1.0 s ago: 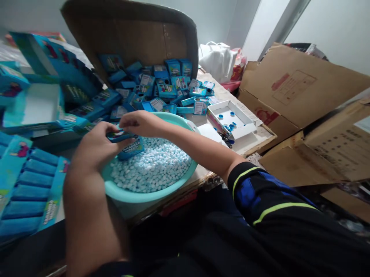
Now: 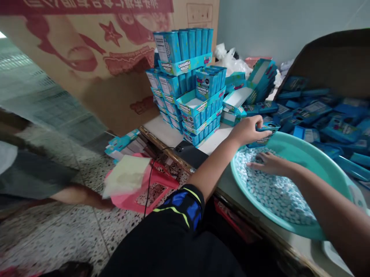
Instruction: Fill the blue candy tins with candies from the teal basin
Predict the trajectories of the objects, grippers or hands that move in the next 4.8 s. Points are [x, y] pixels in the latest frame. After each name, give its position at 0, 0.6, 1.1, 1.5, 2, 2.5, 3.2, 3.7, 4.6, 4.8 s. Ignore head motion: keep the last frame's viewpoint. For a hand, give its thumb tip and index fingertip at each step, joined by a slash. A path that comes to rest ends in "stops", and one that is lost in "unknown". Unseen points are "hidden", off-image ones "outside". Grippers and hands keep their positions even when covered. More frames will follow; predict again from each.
blue candy tin: [263, 135] [264, 134] [266, 133] [266, 131] [277, 127] [286, 123] outside stops
left hand: [273, 133]/[258, 129] [272, 133]/[260, 128] [270, 130]/[264, 126] [270, 129]/[266, 119] [281, 129]/[276, 111] [277, 146]/[272, 133] [272, 163]/[264, 152] [281, 153]/[269, 141] [263, 163]/[253, 152] [273, 162]/[260, 153]
right hand: [244, 164]/[254, 158] [244, 172]/[247, 165] [266, 145]/[268, 146] [276, 136]/[275, 139] [268, 132]/[278, 117] [280, 126]/[298, 118] outside outside outside outside

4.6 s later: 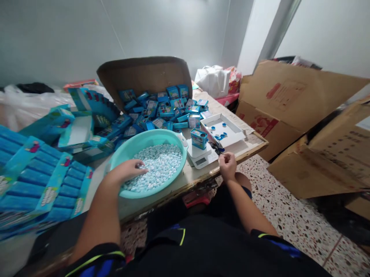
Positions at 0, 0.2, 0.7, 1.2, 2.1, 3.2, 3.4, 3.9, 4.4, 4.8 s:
blue candy tin: [199, 139] [199, 139] [199, 139] [178, 119] [146, 157] [155, 159] [157, 161] [157, 161] [158, 159] [156, 157]
handful of blue and white candies: hidden hidden hidden hidden hidden [153, 131] [154, 140] [156, 141] [154, 140] [155, 144]
left hand: [150, 170]/[144, 168] [152, 166]/[146, 166] [150, 164]/[145, 167] [150, 147]/[147, 151] [150, 155]/[145, 155] [156, 159]/[156, 154] [159, 161]/[160, 155] [160, 160]/[160, 151] [158, 159]/[157, 149] [157, 156]/[155, 147]
right hand: [222, 156]/[225, 156] [228, 157]/[229, 156] [212, 146]/[216, 137] [172, 121]/[178, 109] [158, 174]/[161, 161] [148, 120]/[151, 129] [147, 127]/[151, 135] [152, 131]/[153, 136] [152, 134]/[150, 137] [151, 133]/[149, 138]

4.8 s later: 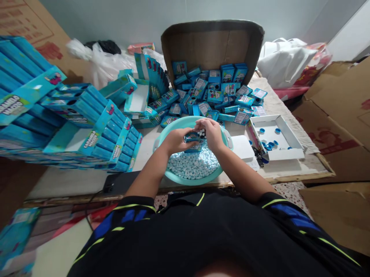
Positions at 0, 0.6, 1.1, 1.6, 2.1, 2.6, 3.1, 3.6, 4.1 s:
blue candy tin: [194, 142] [192, 136] [190, 132] [188, 129] [256, 130] [247, 138] stops
left hand: [197, 143]/[196, 132] [195, 136]/[193, 127] [193, 134]/[196, 128] [188, 127]/[184, 116] [200, 146]/[197, 143] [201, 149]/[195, 144] [201, 148]/[196, 148] [199, 148]/[196, 148] [198, 147]/[201, 143]
right hand: [200, 120]/[197, 124] [199, 118]/[195, 118] [196, 119]/[193, 121] [187, 124]/[186, 120] [269, 123]/[266, 122] [269, 149]/[262, 142] [261, 158]/[255, 157] [261, 159]/[259, 156] [255, 160]/[265, 147]

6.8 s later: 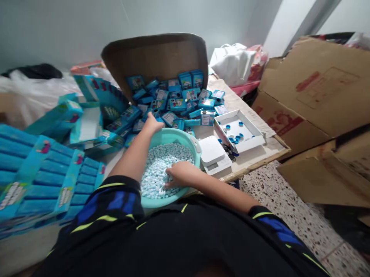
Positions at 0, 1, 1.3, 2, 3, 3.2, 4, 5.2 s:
blue candy tin: [156, 120] [137, 143] [134, 145] [133, 144] [138, 149] stops
left hand: [167, 127]/[151, 112] [139, 146]/[135, 141] [137, 147]/[132, 143] [135, 147]/[123, 143] [140, 151]/[127, 147] [139, 151]/[126, 148] [143, 152]/[130, 149] [142, 152]/[131, 148]
right hand: [163, 187]/[171, 177] [163, 182]/[169, 170] [165, 180]/[168, 173] [170, 173]/[164, 176] [169, 178]/[169, 182] [170, 177]/[168, 181] [173, 178]/[174, 182] [169, 182]/[175, 184]

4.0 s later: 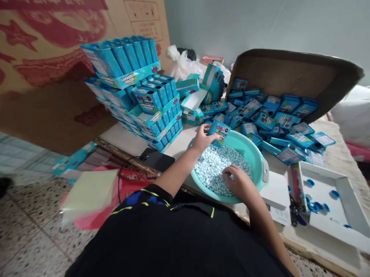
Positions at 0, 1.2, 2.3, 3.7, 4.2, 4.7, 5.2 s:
right hand: [224, 174]/[222, 177] [221, 174]/[223, 179] [226, 172]/[221, 173] [217, 181]/[217, 173] [225, 175]/[219, 175] [224, 171]/[222, 175] [221, 176]/[229, 179]

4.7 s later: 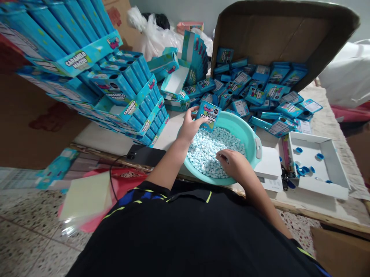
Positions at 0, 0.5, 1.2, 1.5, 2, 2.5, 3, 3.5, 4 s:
right hand: [218, 156]/[216, 160] [215, 161]/[223, 162] [225, 152]/[218, 152] [225, 151]/[220, 150] [219, 152]/[227, 161] [220, 154]/[224, 157] [225, 152]/[219, 150] [221, 153]/[219, 155] [220, 156]/[217, 155]

